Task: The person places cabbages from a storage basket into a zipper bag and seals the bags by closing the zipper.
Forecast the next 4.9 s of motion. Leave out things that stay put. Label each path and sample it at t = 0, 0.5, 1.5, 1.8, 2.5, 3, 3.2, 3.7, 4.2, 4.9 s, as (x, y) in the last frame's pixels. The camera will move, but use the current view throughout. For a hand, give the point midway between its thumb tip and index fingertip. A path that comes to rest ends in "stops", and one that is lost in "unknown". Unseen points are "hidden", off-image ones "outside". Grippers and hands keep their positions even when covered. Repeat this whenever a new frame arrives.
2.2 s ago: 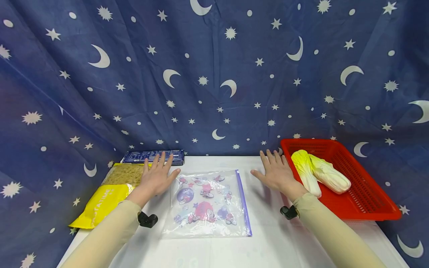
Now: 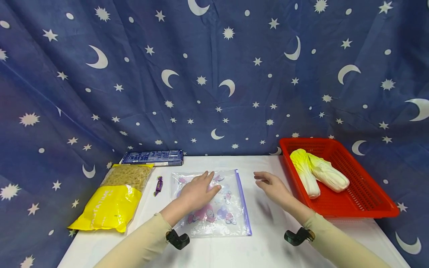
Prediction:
clear zipper bag with purple seal: (207, 203) (207, 203) (207, 203) (206, 203) (205, 203) (204, 202) (204, 202) (204, 201) (206, 197) (210, 192)
left hand: (216, 179) (226, 189) (241, 193) (238, 195) (231, 190) (230, 190) (231, 192) (228, 190) (224, 187) (209, 179)
right hand: (254, 178) (252, 186) (256, 188) (255, 188) (243, 186) (239, 188) (239, 190) (237, 188) (238, 185) (243, 182)

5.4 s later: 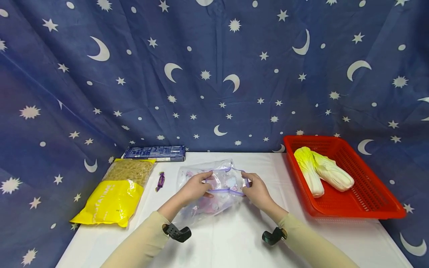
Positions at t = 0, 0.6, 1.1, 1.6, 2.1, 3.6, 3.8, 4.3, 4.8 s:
right hand: (242, 180) (243, 179) (242, 181) (243, 181) (267, 161) (317, 169) (316, 170) (314, 172) unknown

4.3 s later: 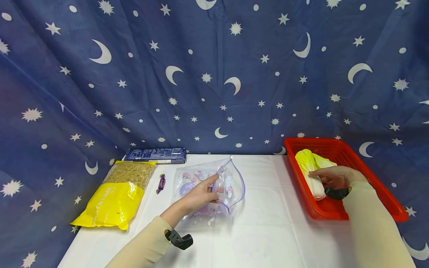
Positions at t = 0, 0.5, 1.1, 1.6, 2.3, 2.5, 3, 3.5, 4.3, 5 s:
napa cabbage with bright yellow leaves: (310, 173) (310, 173) (309, 173) (310, 173) (310, 172) (312, 171) (317, 165) (322, 157) (309, 147) (281, 152)

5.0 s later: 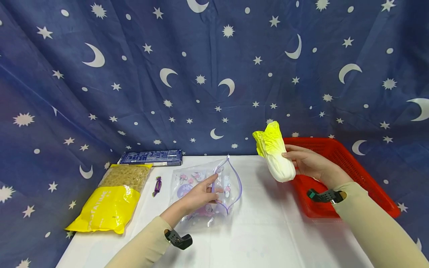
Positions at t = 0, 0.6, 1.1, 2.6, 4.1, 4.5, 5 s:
napa cabbage with bright yellow leaves: (275, 152) (257, 164) (244, 176) (246, 193) (243, 189) (239, 187) (233, 187)
right hand: (280, 150) (261, 162) (249, 173) (245, 191) (242, 183) (240, 183) (236, 184)

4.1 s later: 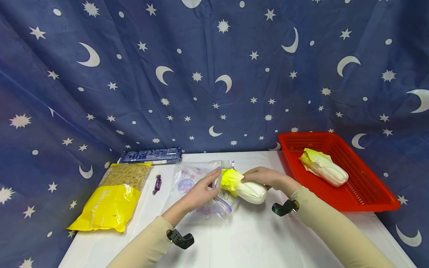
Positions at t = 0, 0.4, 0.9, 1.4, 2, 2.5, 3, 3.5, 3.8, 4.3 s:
napa cabbage with bright yellow leaves: (242, 186) (238, 184) (232, 184) (231, 184) (230, 179) (228, 178) (228, 179) (227, 179) stops
right hand: (241, 180) (239, 180) (235, 181) (235, 182) (236, 178) (232, 179) (231, 179) (230, 181) stops

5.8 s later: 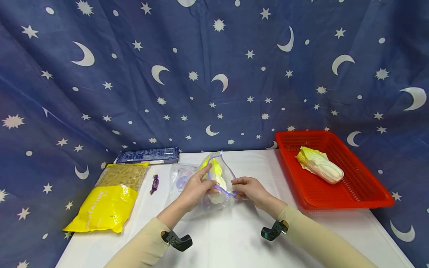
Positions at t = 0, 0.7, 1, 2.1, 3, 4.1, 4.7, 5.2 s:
clear zipper bag with purple seal: (202, 185) (202, 184) (207, 177) (213, 164) (213, 160) (210, 161) (197, 164) (196, 170)
napa cabbage with bright yellow leaves: (215, 180) (213, 174) (214, 170) (212, 162) (210, 162) (205, 174) (183, 178) (183, 183)
left hand: (213, 173) (204, 163) (201, 160) (197, 146) (195, 135) (191, 130) (187, 130) (195, 139)
right hand: (232, 184) (232, 168) (233, 160) (230, 144) (229, 134) (228, 133) (222, 144) (224, 153)

